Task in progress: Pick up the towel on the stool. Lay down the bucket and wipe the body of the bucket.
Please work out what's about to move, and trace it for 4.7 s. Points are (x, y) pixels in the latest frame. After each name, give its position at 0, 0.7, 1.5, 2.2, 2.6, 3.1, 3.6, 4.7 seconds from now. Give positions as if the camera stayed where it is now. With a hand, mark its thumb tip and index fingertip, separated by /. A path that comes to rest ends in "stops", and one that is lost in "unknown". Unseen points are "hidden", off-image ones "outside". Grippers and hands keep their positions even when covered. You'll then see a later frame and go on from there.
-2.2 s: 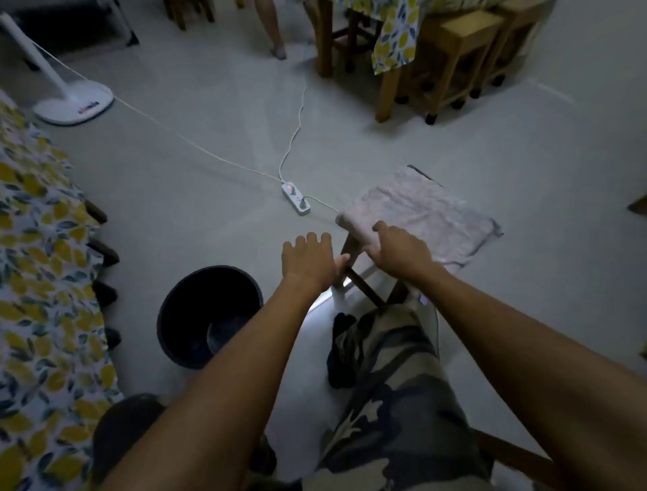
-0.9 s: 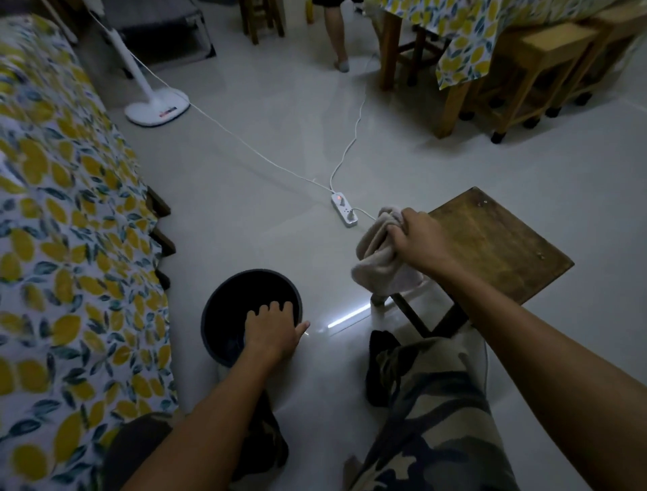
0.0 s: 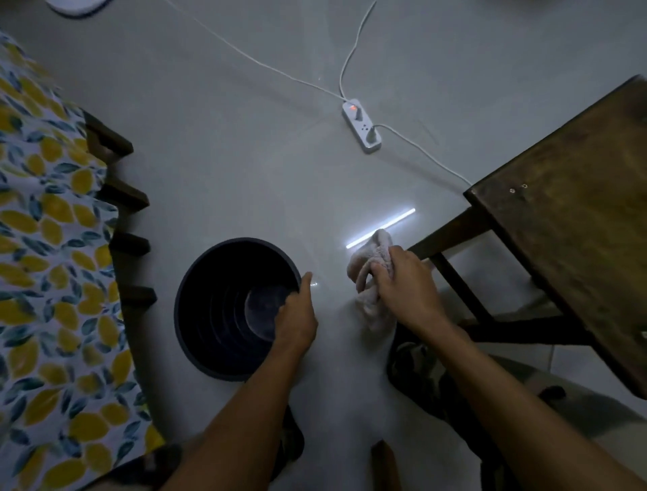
pale pink towel: (370, 275) (340, 300) (278, 306) (286, 302) (292, 303) (297, 290) (291, 287) (271, 284)
black plastic bucket: (241, 309) (278, 319) (261, 318) (258, 306) (260, 303) (255, 304) (254, 302) (253, 284)
left hand: (305, 311)/(308, 270) (235, 322)/(225, 283) (265, 339)/(218, 279) (262, 341)/(224, 275) (259, 335)/(223, 271) (259, 334)/(224, 269) (256, 330)/(223, 266) (251, 327)/(222, 257)
right hand: (375, 260)/(377, 264) (345, 277)/(349, 279) (278, 302)/(285, 303) (259, 280)/(262, 263) (279, 335)/(277, 307) (287, 291)/(289, 268) (277, 267)/(279, 252) (259, 321)/(257, 294)

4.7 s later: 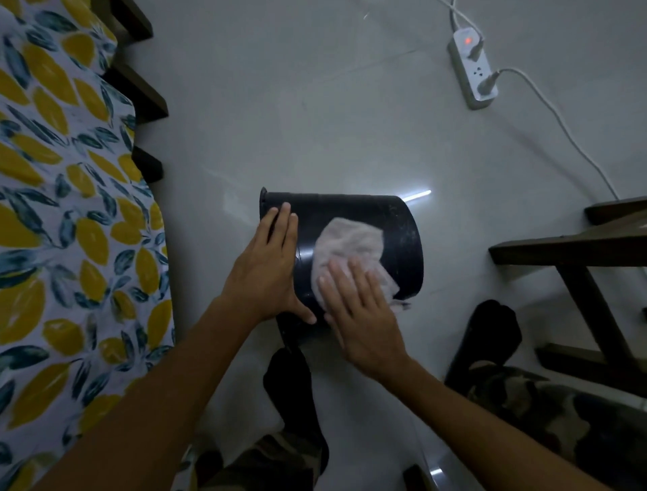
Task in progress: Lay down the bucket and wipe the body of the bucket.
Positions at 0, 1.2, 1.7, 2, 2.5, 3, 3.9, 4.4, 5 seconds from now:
pale pink towel: (352, 261) (375, 257) (376, 293) (368, 305) (407, 329) (412, 269) (394, 318) (390, 316) (389, 310)
black plastic bucket: (339, 258) (344, 284) (359, 312) (355, 326) (356, 342) (347, 269) (356, 316) stops
left hand: (324, 318)/(292, 210) (335, 383)/(304, 290) (331, 253)/(301, 220) (309, 295)/(293, 292) (324, 290)/(278, 275) (350, 271)/(295, 231) (389, 371)/(319, 281) (385, 395)/(321, 304) (379, 391)/(321, 309)
right hand: (328, 309)/(331, 271) (349, 282)/(347, 247) (360, 330)/(359, 289) (342, 332)/(337, 295) (411, 283)/(413, 264) (418, 256)/(417, 241) (375, 238)/(378, 243) (337, 248)/(342, 260) (352, 236)/(358, 251)

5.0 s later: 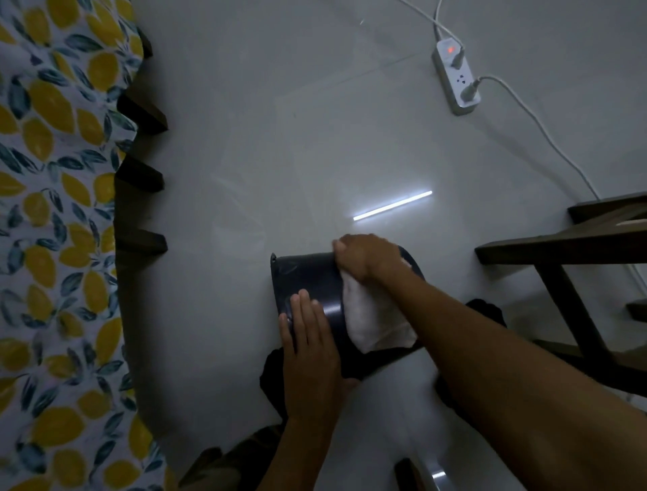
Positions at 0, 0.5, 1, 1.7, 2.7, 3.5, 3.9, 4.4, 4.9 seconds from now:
pale pink towel: (374, 309) (384, 291) (371, 320) (381, 318) (417, 341) (373, 293) (369, 319) (370, 322) (405, 321)
black plastic bucket: (342, 312) (337, 286) (350, 321) (348, 323) (355, 327) (346, 305) (343, 316) (354, 324) (348, 327)
left hand: (364, 385)/(309, 309) (370, 356)/(318, 302) (359, 350)/(298, 275) (380, 382)/(308, 304) (388, 411)/(319, 321) (356, 356)/(297, 269) (368, 402)/(302, 313) (379, 407)/(320, 340) (379, 418)/(312, 333)
right hand: (338, 240)/(345, 254) (371, 239)/(366, 231) (342, 352)/(334, 314) (351, 336)/(342, 301) (392, 265)/(389, 260) (360, 324)/(357, 290) (334, 248)/(339, 256) (301, 323)/(301, 308) (378, 260)/(379, 258)

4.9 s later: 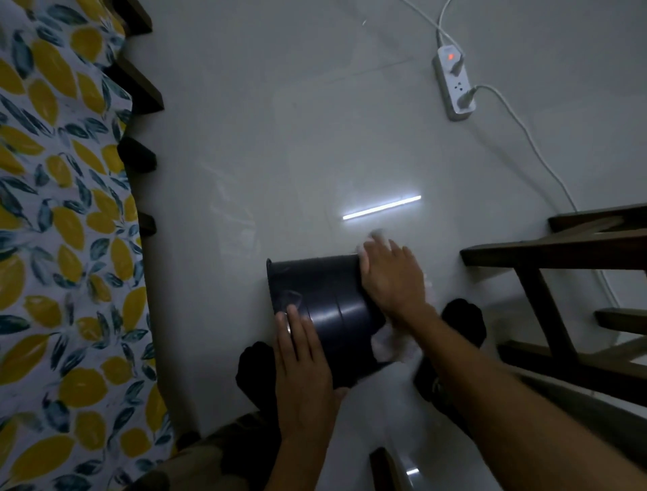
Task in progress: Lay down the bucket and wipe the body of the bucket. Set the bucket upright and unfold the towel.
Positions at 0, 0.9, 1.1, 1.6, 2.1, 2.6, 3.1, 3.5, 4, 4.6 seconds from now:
pale pink towel: (391, 314) (382, 303) (379, 300) (381, 271) (423, 284) (447, 268) (505, 375) hidden hidden hidden
black plastic bucket: (336, 317) (320, 294) (318, 282) (281, 263) (310, 276) (317, 261) stops
left hand: (361, 404)/(301, 320) (352, 361)/(285, 292) (340, 348)/(295, 273) (359, 325)/(367, 265) (389, 327)/(409, 272) (481, 356)/(480, 285) (468, 351)/(520, 329) unknown
right hand: (369, 253)/(371, 252) (390, 268)/(393, 241) (395, 258)/(395, 243) (387, 257)/(386, 237) (435, 264)/(424, 252) (462, 268)/(442, 254) (569, 355)/(571, 170) unknown

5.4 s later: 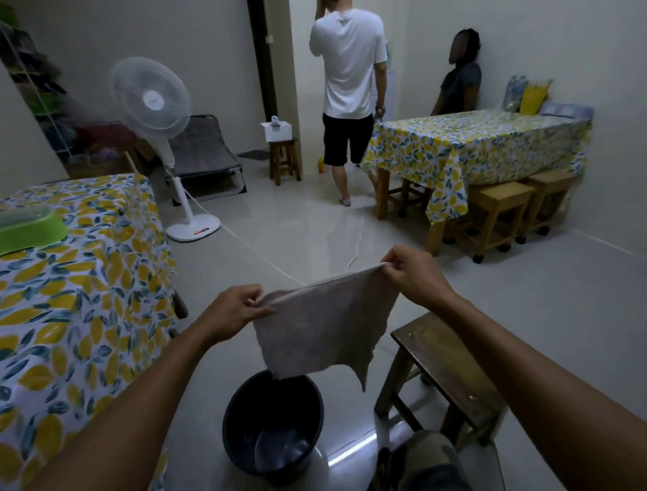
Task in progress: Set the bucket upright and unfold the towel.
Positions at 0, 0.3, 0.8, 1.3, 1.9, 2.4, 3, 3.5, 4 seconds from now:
pale pink towel: (326, 324) (411, 320) (459, 344) (473, 351) (472, 363) (466, 360) (465, 359) (463, 358) (463, 345)
left hand: (277, 309)/(254, 312) (356, 271)/(356, 281) (400, 263)/(402, 271) (466, 279)/(461, 282) (465, 309)/(461, 299) (451, 337)/(446, 313) (453, 339)/(445, 311) (454, 339)/(452, 316) (456, 314)/(447, 304)
right hand: (385, 262)/(383, 265) (495, 279)/(493, 282) (540, 330)/(543, 333) (549, 356)/(552, 357) (519, 361)/(517, 348) (487, 350)/(506, 340) (482, 345)/(505, 335) (481, 345)/(502, 335) (474, 323)/(492, 329)

